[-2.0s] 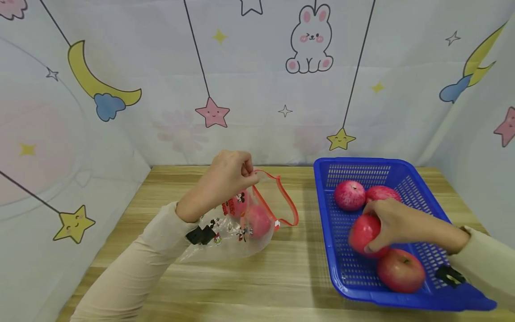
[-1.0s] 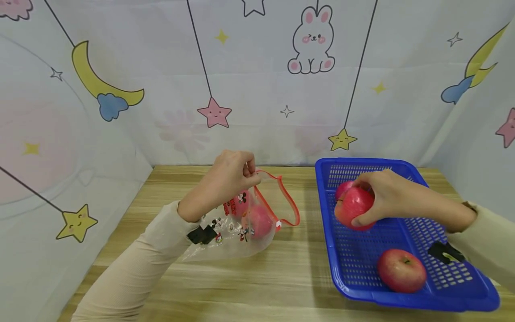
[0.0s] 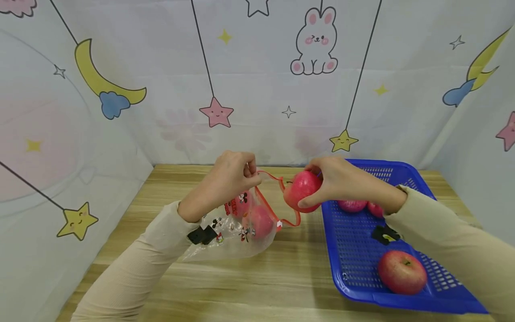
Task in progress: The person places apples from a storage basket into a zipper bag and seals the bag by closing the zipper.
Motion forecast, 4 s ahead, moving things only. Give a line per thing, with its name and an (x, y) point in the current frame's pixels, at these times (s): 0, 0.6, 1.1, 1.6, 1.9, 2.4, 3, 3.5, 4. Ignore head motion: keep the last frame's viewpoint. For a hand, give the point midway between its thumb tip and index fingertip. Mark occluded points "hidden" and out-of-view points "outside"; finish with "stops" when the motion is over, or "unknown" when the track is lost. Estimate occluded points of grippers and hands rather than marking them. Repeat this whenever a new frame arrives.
clear zipper bag with orange rim: (248, 219) (246, 221) (243, 221) (240, 217) (238, 215) (236, 214) (236, 210) (240, 208) (239, 205)
bright red apple: (303, 192) (289, 196) (279, 194) (275, 192) (271, 191) (266, 189) (247, 191) (249, 191) (245, 192)
left hand: (251, 177) (249, 179) (247, 178) (246, 175) (244, 172) (241, 170) (236, 169) (241, 169) (232, 163)
right hand: (296, 189) (283, 194) (274, 190) (270, 188) (268, 186) (263, 185) (256, 184) (267, 192) (292, 191)

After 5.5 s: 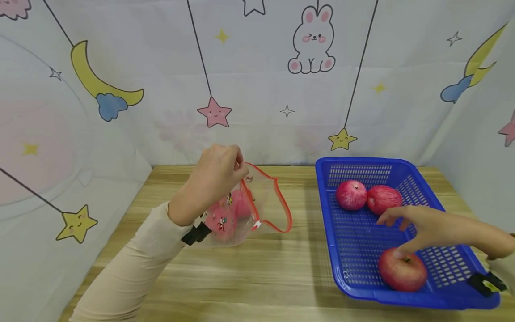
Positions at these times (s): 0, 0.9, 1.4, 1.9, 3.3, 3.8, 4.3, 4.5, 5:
clear zipper bag with orange rim: (241, 207) (245, 217) (245, 217) (245, 214) stops
red and yellow apple: (402, 270) (402, 270) (402, 270) (401, 269) (389, 261) (387, 243) (388, 232) (386, 228) (381, 225)
left hand: (235, 167) (246, 184) (246, 183) (243, 180) stops
right hand: (380, 237) (397, 258) (398, 268) (395, 269) (379, 258) (377, 240) (378, 227) (377, 223) (369, 219)

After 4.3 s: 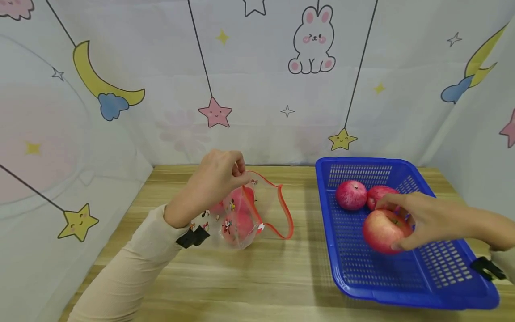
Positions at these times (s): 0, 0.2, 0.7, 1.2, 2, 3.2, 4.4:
red and yellow apple: (386, 232) (385, 228) (379, 224) (374, 218) (327, 200) (270, 196) (237, 229)
left hand: (241, 177) (241, 177) (242, 177) (241, 176) (241, 176) (238, 175) (228, 166)
right hand: (377, 227) (376, 223) (368, 219) (363, 215) (319, 198) (265, 192) (278, 191)

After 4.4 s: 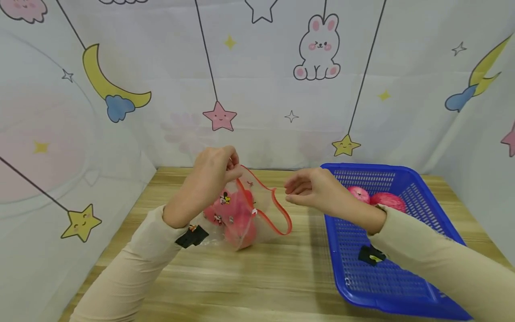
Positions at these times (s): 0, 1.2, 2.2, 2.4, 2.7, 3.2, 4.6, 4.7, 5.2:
left hand: (233, 169) (240, 173) (244, 182) stops
right hand: (282, 195) (346, 186) (350, 188) (347, 188) (343, 192) (344, 195) (341, 200) (341, 200) (340, 196)

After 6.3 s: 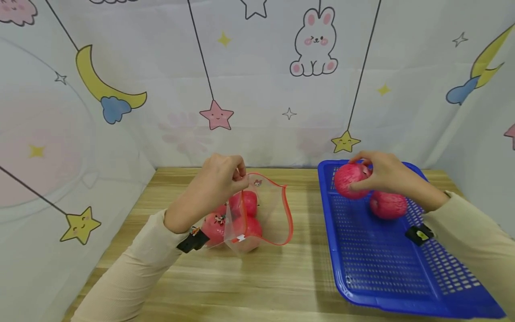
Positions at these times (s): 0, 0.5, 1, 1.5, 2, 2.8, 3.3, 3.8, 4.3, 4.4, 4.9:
streaked pink-red apple: (352, 181) (340, 179) (332, 179) (310, 186) (286, 191) (268, 197) (256, 200) (252, 210) stops
right hand: (342, 176) (331, 174) (324, 175) (304, 181) (281, 188) (262, 196) (253, 197) (263, 201) (280, 197) (285, 196) (316, 188)

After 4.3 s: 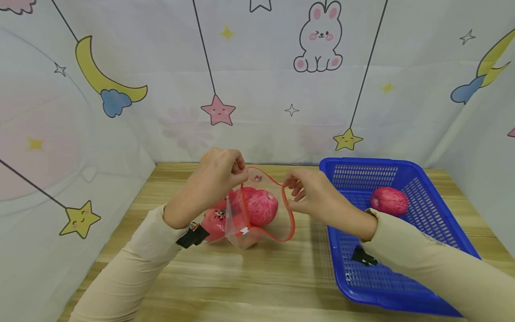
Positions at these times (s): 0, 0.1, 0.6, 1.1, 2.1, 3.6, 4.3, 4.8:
streaked pink-red apple: (389, 201) (389, 201) (389, 201) (389, 201) (389, 201) (387, 200) (386, 200) (381, 191)
left hand: (239, 173) (239, 173) (241, 175) (242, 178) (242, 180) (237, 196) stops
right hand: (282, 195) (287, 193) (319, 186) (353, 183) (379, 189) (383, 198) (378, 198) (373, 187)

